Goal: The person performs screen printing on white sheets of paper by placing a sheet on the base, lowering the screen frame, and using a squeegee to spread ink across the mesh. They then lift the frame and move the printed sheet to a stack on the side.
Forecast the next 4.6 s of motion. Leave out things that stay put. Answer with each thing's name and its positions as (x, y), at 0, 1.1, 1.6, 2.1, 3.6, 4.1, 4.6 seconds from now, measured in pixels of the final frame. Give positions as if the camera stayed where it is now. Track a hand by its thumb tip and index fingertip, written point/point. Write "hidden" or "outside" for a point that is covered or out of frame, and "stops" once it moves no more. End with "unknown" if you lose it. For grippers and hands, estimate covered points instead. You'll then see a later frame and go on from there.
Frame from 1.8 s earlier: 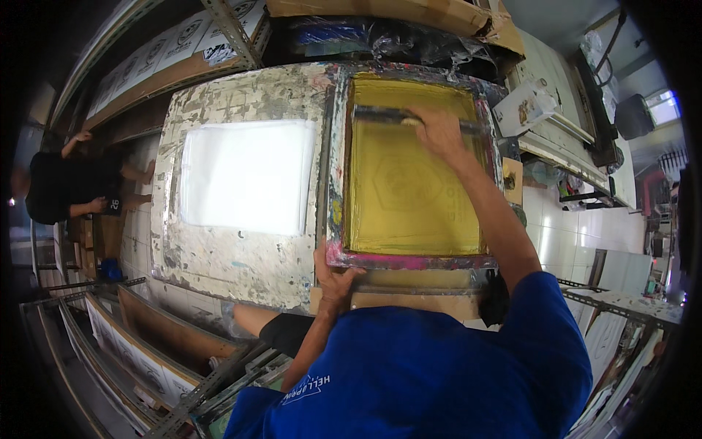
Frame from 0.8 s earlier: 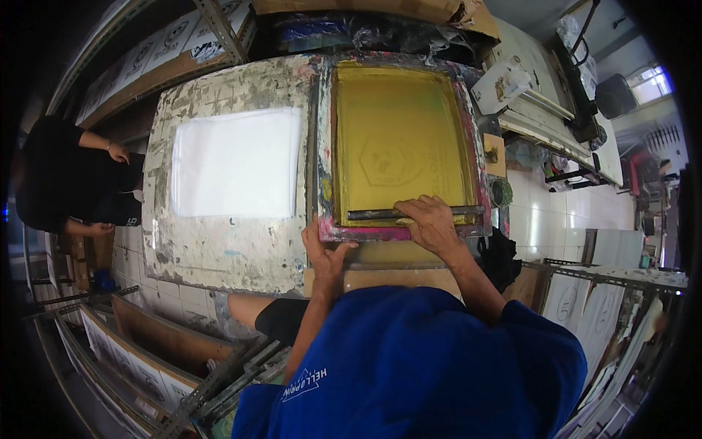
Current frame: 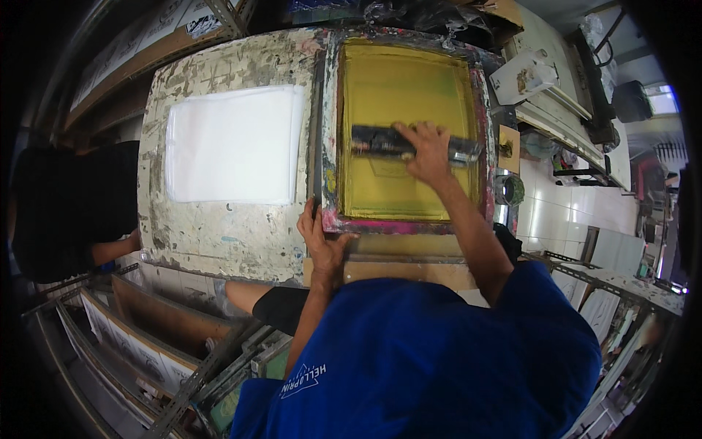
paint-stained screen frame with yellow mesh: (409, 132) (420, 127) (446, 65) (450, 77) (412, 134) stops
long dark squeegee: (415, 144) (443, 205) (550, 79) (534, 82) (410, 48) (416, 36) (416, 36)
white plastic squeeze bottle: (540, 75) (540, 75) (540, 75) (540, 75) (540, 75) (540, 75) (502, 47)
left hand: (357, 234)/(323, 205) (359, 229)/(308, 202) (333, 162)/(302, 150) (350, 188)/(313, 167) (354, 237)/(320, 211) (353, 238)/(314, 212) (355, 237)/(313, 210)
right hand: (413, 156)/(397, 124) (421, 207)/(410, 181) (463, 79)/(473, 11) (457, 94)/(465, 22) (404, 63)/(388, 32) (474, 46)/(513, 46) (497, 65)/(518, 47)

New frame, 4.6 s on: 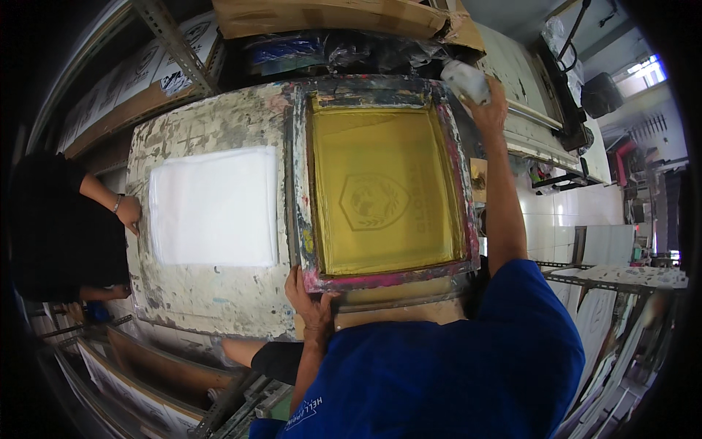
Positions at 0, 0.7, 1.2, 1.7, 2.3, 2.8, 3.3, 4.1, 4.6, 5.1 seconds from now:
paint-stained screen frame with yellow mesh: (384, 184) (384, 184) (384, 184) (384, 184) (403, 163) (398, 143) (399, 137) (383, 130) stops
white plastic squeeze bottle: (466, 80) (454, 104) (454, 104) (502, 94) (508, 99) stops
white sheet of paper: (413, 244) (413, 244) (413, 244) (413, 244) (413, 244) (387, 214) (380, 231) (178, 256) (149, 143) hidden
left hand: (340, 290)/(298, 268) (342, 288)/(300, 266) (342, 288)/(300, 265) (330, 285)/(298, 266) (314, 245)/(261, 216) (331, 238)/(321, 241) (298, 227)/(281, 218) (234, 250)/(217, 243) (267, 238)/(256, 231) (236, 228)/(230, 225)
right hand: (463, 98)/(482, 77) (427, 116)/(419, 98) (430, 113)/(422, 90) (480, 101)/(509, 105) (479, 243)/(464, 202) (498, 197)/(492, 151) (503, 196)/(493, 148) (516, 199)/(501, 148) (513, 197)/(504, 146) (512, 202)/(503, 151)

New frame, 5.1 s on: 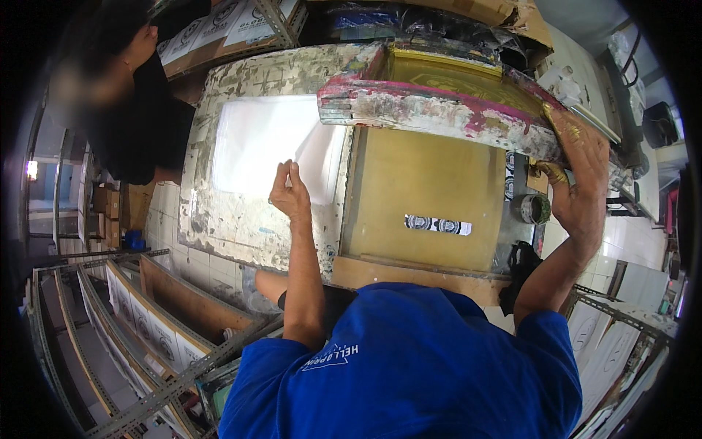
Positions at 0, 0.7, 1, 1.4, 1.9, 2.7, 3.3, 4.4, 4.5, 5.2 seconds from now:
paint-stained screen frame with yellow mesh: (448, 90) (457, 84) (458, 82) (457, 84) (454, 86) (446, 147) stops
long dark squeegee: (448, 53) (448, 53) (448, 53) (448, 53) (448, 53) (448, 53) (442, 65) (443, 82) (444, 73) (446, 78)
white sheet of paper: (274, 146) (427, 165) (448, 169) (448, 172) (447, 173) hidden hidden hidden hidden hidden
left hand: (298, 164)/(293, 162) (438, 188)/(441, 162) (459, 199)/(465, 173) (457, 206)/(464, 180) (458, 212)/(465, 183) (389, 243)/(345, 202) (396, 251)/(355, 213) stops
right hand: (561, 168)/(553, 112) (561, 151)/(556, 95) (557, 145)/(555, 92) (554, 149)/(555, 96) (556, 151)/(555, 100) (478, 196)/(474, 141) (450, 71)/(443, 55) (451, 87)/(440, 72) (450, 82)/(439, 68) (455, 85)/(444, 71)

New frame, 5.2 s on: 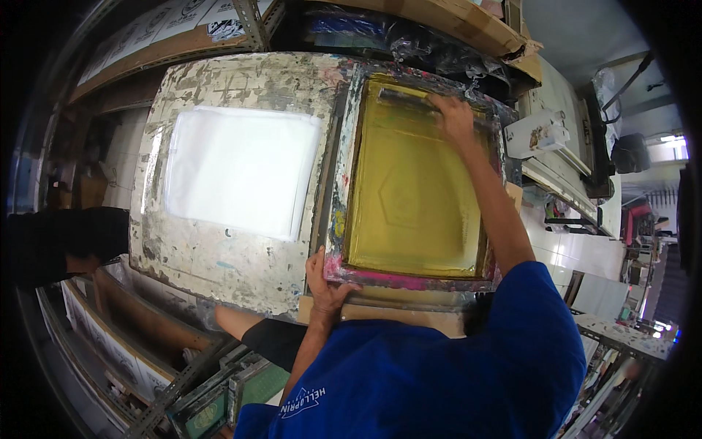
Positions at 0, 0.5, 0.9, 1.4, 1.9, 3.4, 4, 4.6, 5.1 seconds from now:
paint-stained screen frame with yellow mesh: (420, 176) (420, 176) (420, 176) (420, 176) (420, 176) (425, 178) (421, 181) (421, 179) (444, 182)
long dark squeegee: (433, 109) (429, 147) (431, 95) (430, 118) (433, 133) (430, 272) (429, 200) (440, 151) (483, 312)
left hand: (364, 287)/(321, 249) (365, 288)/(322, 249) (363, 287)/(322, 249) (362, 286)/(321, 249) (362, 286)/(321, 248) (362, 276)/(320, 238) (356, 279)/(326, 246) (355, 278)/(321, 247) (366, 269)/(313, 232)
right hand: (438, 114)/(429, 98) (431, 153)/(420, 136) (431, 103)/(422, 86) (432, 123)/(422, 108) (432, 136)/(421, 118) (422, 257)/(414, 223) (423, 207)/(417, 175) (427, 148)/(421, 131) (431, 285)/(440, 249)

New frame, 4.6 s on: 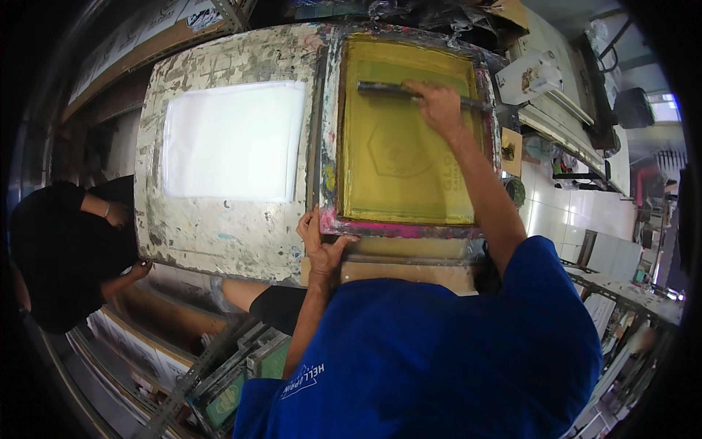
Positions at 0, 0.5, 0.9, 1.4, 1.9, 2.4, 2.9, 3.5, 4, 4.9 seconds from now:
paint-stained screen frame with yellow mesh: (411, 130) (430, 124) (431, 23) (433, 21) (429, 10) (424, 9) (426, 7) (423, 4) (416, 6) (443, 21)
long dark squeegee: (422, 95) (446, 206) hidden hidden hidden outside outside outside hidden hidden
white sheet of paper: hidden hidden (438, 176) (455, 172) (326, 148) (199, 189) (110, 140) (110, 140) hidden hidden
white sheet of paper: (234, 143) (234, 143) (234, 143) (234, 143) (234, 143) (234, 143) (234, 143) (230, 143) (286, 146) (407, 153)
left hand: (356, 237)/(319, 208) (359, 220)/(301, 186) (333, 169)/(304, 162) (360, 177)/(339, 160) (236, 179)/(210, 172) (189, 208)/(170, 213) (277, 175)/(271, 170) (280, 176)/(273, 171) (343, 188)/(333, 164) (424, 186)/(430, 161)
right hand: (414, 99)/(405, 82) (425, 227)/(427, 185) (482, 21)/outside (482, 2)/outside (493, 1)/outside (498, 17)/outside (490, 9)/outside (484, 9)/outside outside outside

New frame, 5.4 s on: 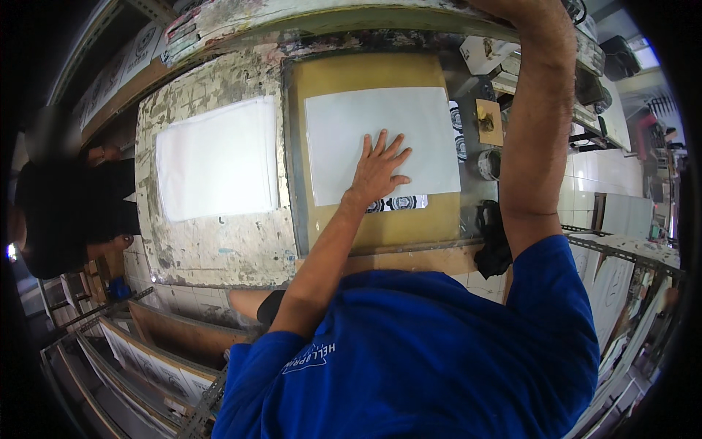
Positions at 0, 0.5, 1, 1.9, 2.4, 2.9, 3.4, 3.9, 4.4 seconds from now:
paint-stained screen frame with yellow mesh: (367, 11) (363, 19) (363, 18) (378, 120) (378, 120) (381, 117) (381, 85) (377, 25) (381, 13)
long dark squeegee: hidden hidden hidden (393, 178) (379, 69) (389, 123) (393, 112) (556, 32) outside
left hand: (409, 182)/(409, 150) (390, 185)/(386, 146) (388, 165)/(374, 123) (343, 231)/(306, 206) (344, 232)/(306, 207) (342, 232)/(304, 209) (298, 174)/(235, 152) (333, 184)/(315, 183) (300, 161)/(274, 148)
right hand: outside outside outside (385, 192)/(370, 161) (374, 77)/(357, 54) (381, 128)/(364, 111) (384, 148)/(383, 84) (367, 17)/outside (363, 8)/outside

